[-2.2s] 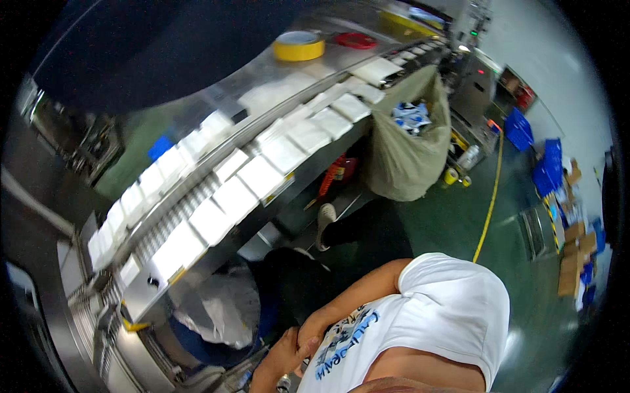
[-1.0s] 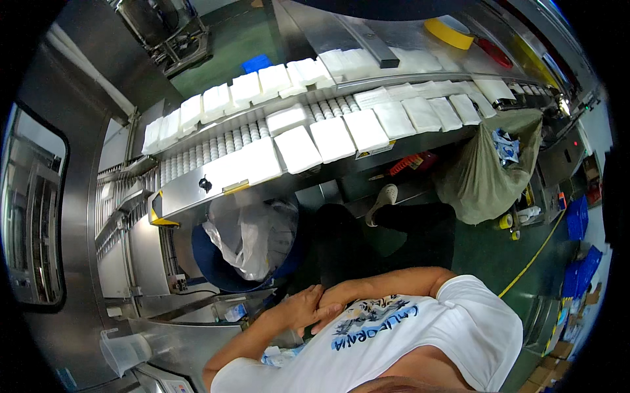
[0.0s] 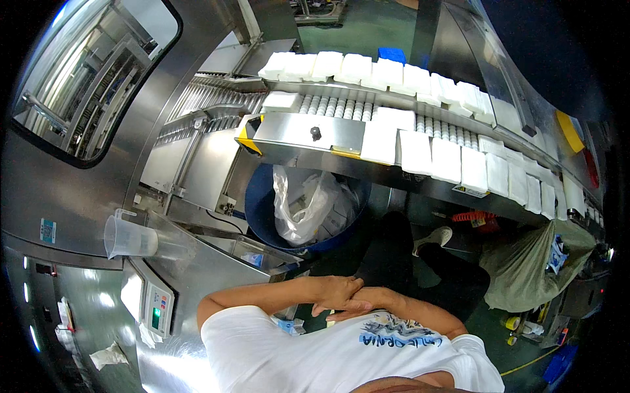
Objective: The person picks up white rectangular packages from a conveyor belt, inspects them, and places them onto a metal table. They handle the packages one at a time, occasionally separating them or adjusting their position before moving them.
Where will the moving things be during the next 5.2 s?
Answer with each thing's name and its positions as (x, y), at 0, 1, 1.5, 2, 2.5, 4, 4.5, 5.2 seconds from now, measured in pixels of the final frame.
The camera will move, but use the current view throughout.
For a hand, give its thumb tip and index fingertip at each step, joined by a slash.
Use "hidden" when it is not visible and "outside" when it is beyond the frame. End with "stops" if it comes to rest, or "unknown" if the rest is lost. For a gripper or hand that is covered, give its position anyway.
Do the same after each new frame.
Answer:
left hand: (368, 309)/(354, 290) (368, 311)/(355, 290) (367, 312)/(355, 289) (367, 312)/(355, 290) (368, 312)/(355, 289) (368, 311)/(355, 289) (365, 311)/(352, 289) (358, 310)/(341, 286)
right hand: (331, 323)/(318, 315) (331, 323)/(318, 314) (330, 322)/(318, 311) (331, 321)/(324, 307) (332, 322)/(323, 309) (331, 318)/(322, 309) (327, 314)/(317, 305) (313, 298)/(305, 287)

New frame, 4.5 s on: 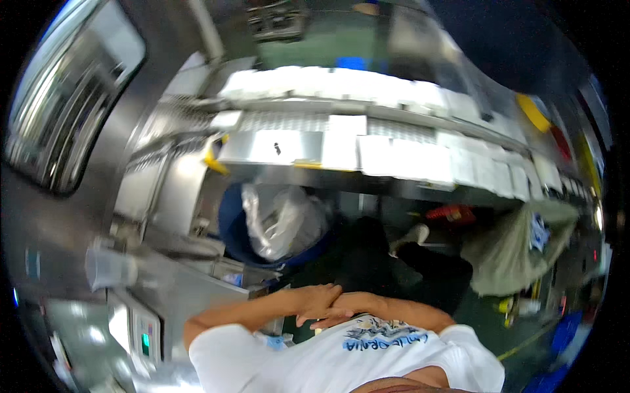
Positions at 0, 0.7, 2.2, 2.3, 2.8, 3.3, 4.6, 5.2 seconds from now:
left hand: (350, 316)/(334, 297) (343, 316)/(323, 295) (315, 316)/(326, 292) stops
right hand: (313, 324)/(302, 316) (296, 310)/(288, 300) (300, 315)/(291, 308) (301, 316)/(292, 310) (309, 320)/(297, 318) (307, 322)/(295, 319) (311, 321)/(303, 317) (311, 317)/(305, 317)

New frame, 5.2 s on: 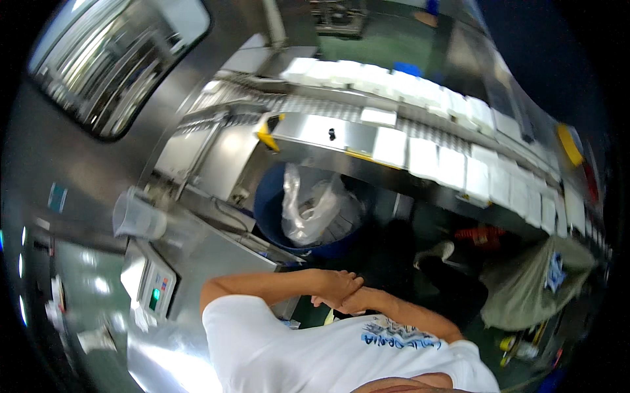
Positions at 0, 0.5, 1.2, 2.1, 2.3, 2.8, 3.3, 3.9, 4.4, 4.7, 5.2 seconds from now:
right hand: (327, 306)/(321, 306) (305, 309)/(305, 296) (308, 305)/(309, 292) (322, 310)/(314, 302) (323, 308)/(317, 304) (321, 311)/(313, 306) (319, 308)/(313, 306) (324, 314)/(315, 310) stops

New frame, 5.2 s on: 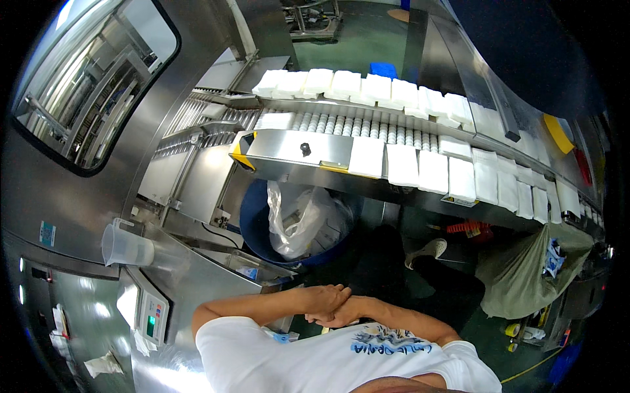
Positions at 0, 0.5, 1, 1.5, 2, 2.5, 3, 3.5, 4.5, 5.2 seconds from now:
left hand: (328, 317)/(344, 295) (330, 315)/(344, 295) (329, 317)/(347, 294) (322, 305)/(334, 289) (339, 318)/(356, 296) (324, 311)/(334, 292) (322, 314)/(330, 299) (332, 320)/(334, 304) (325, 320)/(331, 302) (327, 320)/(335, 302)
right hand: (318, 324)/(310, 322) (318, 324)/(312, 323) (319, 323)/(314, 321) (307, 315)/(304, 311) (325, 324)/(325, 316) (362, 286)/(344, 281) (370, 267)/(351, 261) stops

